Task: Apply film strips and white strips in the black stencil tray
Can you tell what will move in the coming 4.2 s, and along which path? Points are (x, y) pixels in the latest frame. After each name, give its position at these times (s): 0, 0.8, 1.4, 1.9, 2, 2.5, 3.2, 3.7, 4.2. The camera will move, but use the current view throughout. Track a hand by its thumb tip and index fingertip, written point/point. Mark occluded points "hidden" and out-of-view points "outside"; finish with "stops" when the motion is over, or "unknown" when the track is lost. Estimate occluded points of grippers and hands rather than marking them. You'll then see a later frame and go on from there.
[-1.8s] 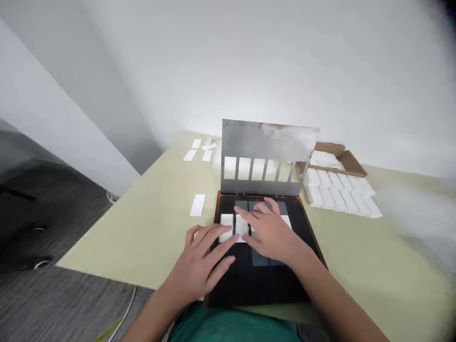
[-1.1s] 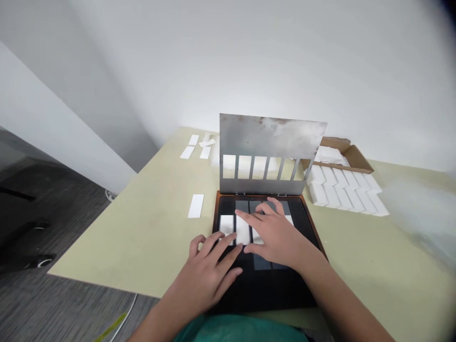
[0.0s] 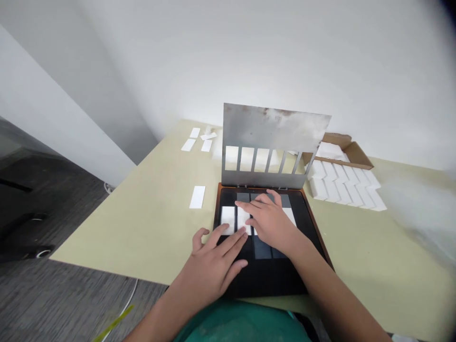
left hand: (244, 259)/(249, 237) (235, 239)/(244, 230) (240, 254)/(246, 236) (242, 251)/(245, 235) (243, 252)/(246, 236) (241, 251)/(246, 236) (240, 243)/(246, 236) (247, 236)/(246, 242) (248, 236)/(252, 237)
right hand: (250, 218)/(237, 204) (237, 232)/(234, 204) (250, 215)/(235, 206) (240, 213)/(242, 205) (243, 214)/(242, 211) (246, 216)/(245, 223) (246, 222)/(247, 230) (264, 225)/(261, 215) (261, 229)/(259, 214)

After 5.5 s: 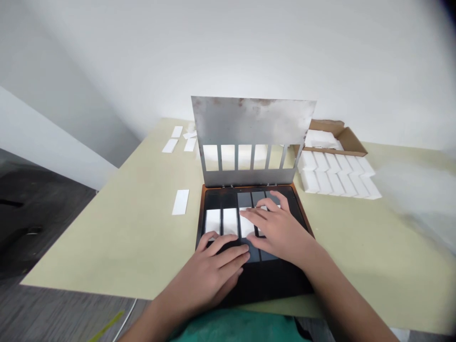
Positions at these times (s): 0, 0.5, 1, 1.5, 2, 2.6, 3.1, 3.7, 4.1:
translucent film strip: (247, 226) (247, 226) (246, 226) (246, 225) (247, 223) (245, 217) stops
left hand: (239, 265)/(253, 257) (242, 269)/(253, 258) (241, 268)/(252, 259) (242, 269)/(252, 260) (240, 267)/(251, 253) (231, 258)/(246, 240) (239, 262)/(252, 241) (240, 250)/(247, 234) (239, 250)/(244, 229)
right hand: (249, 232)/(241, 216) (250, 232)/(244, 222) (248, 234)/(247, 226) (248, 234)/(247, 226) (242, 252)/(242, 215) (247, 231)/(239, 207) (251, 223)/(241, 209) (243, 238)/(242, 208) (247, 223)/(241, 210)

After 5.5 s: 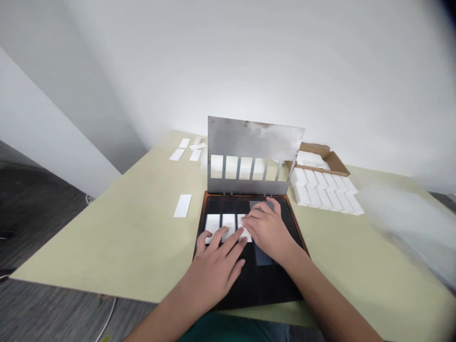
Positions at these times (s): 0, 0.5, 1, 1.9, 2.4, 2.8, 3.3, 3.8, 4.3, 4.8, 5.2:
left hand: (241, 256)/(247, 241) (238, 254)/(247, 239) (238, 253)/(247, 239) (247, 248)/(247, 247) (248, 244)/(247, 247) (261, 268)/(270, 255) (257, 268)/(266, 257) (258, 269)/(266, 258) (257, 269)/(267, 257) (252, 268)/(263, 258) (249, 266)/(260, 259)
right hand: (246, 221)/(244, 226) (246, 224)/(243, 226) (246, 225)/(242, 226) (262, 220)/(262, 232) (259, 235)/(256, 218) (262, 237)/(257, 215) (262, 237)/(256, 216) (261, 237)/(256, 219) (261, 237)/(257, 221) (259, 239)/(256, 221) (257, 238)/(255, 223)

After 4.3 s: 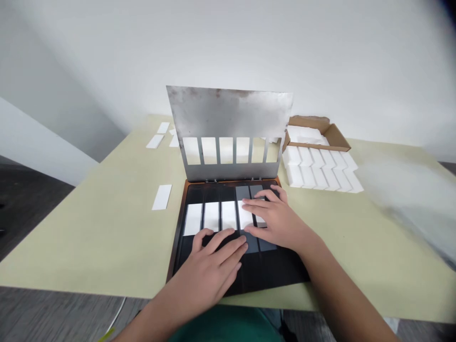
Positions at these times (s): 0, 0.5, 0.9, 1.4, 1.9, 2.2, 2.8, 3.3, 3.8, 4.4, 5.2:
translucent film strip: (246, 219) (245, 218) (244, 218) (243, 216) (242, 211) (243, 211) (243, 210) (244, 207) (243, 208) (243, 208) (243, 214)
left hand: (239, 261)/(250, 247) (233, 260)/(247, 249) (230, 259)/(243, 250) (227, 258)/(242, 245) (225, 247)/(241, 231) (232, 255)/(247, 243) (230, 245)/(243, 233) (235, 245)/(242, 226) (241, 247)/(247, 228) stops
right hand: (245, 227)/(242, 209) (244, 228)/(241, 210) (241, 228)/(240, 211) (239, 231)/(241, 209) (240, 226)/(239, 211) (241, 220)/(240, 210) (236, 236)/(240, 209) (238, 226)/(241, 210) (243, 210)/(242, 211) (251, 202)/(244, 191) (245, 210)/(243, 213)

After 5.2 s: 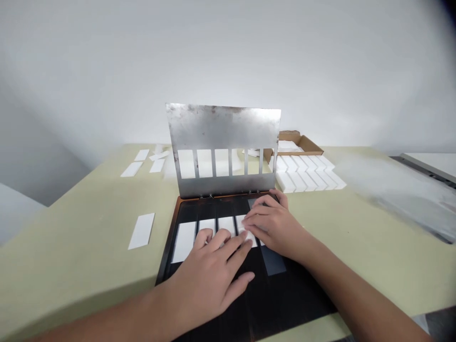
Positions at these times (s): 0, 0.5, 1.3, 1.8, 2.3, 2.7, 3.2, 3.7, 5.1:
translucent film strip: (266, 236) (266, 236) (266, 236) (266, 236) (266, 236) (264, 232) (263, 225) (262, 221) (261, 221)
left hand: (255, 272)/(254, 244) (251, 270)/(250, 243) (248, 258)/(250, 249) (258, 242)/(242, 251) (269, 259)/(273, 253) (277, 297)/(280, 281) (276, 276)/(271, 260) (274, 271)/(275, 261) (263, 246)/(265, 232)
right hand: (248, 224)/(246, 229) (250, 227)/(245, 231) (250, 233)/(252, 244) (273, 208)/(265, 203) (273, 231)/(261, 204) (271, 238)/(260, 219) (272, 268)/(259, 220) (268, 235)/(260, 220) (264, 237)/(261, 222)

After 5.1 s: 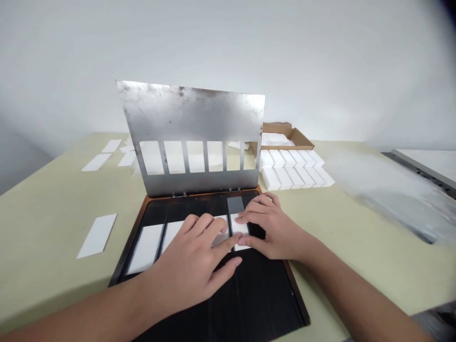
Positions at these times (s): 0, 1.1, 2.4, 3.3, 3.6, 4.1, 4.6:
white strip: (146, 249) (146, 249) (146, 249) (146, 249) (145, 245) outside hidden
white strip: (172, 238) (172, 238) (172, 238) (172, 238) (172, 238) (172, 238) (176, 260)
white strip: (241, 231) (241, 231) (241, 231) (241, 231) (240, 233) (258, 315) hidden
left hand: (236, 255)/(241, 239) (249, 282)/(247, 247) (244, 276)/(248, 242) (243, 268)/(251, 249) (186, 262)/(198, 226) outside (180, 290)/(192, 248)
right hand: (239, 243)/(237, 226) (239, 218)/(237, 200) (247, 229)/(241, 232) (250, 214)/(246, 231) (239, 237)/(233, 213) outside/(246, 319) (205, 261)/(205, 233)

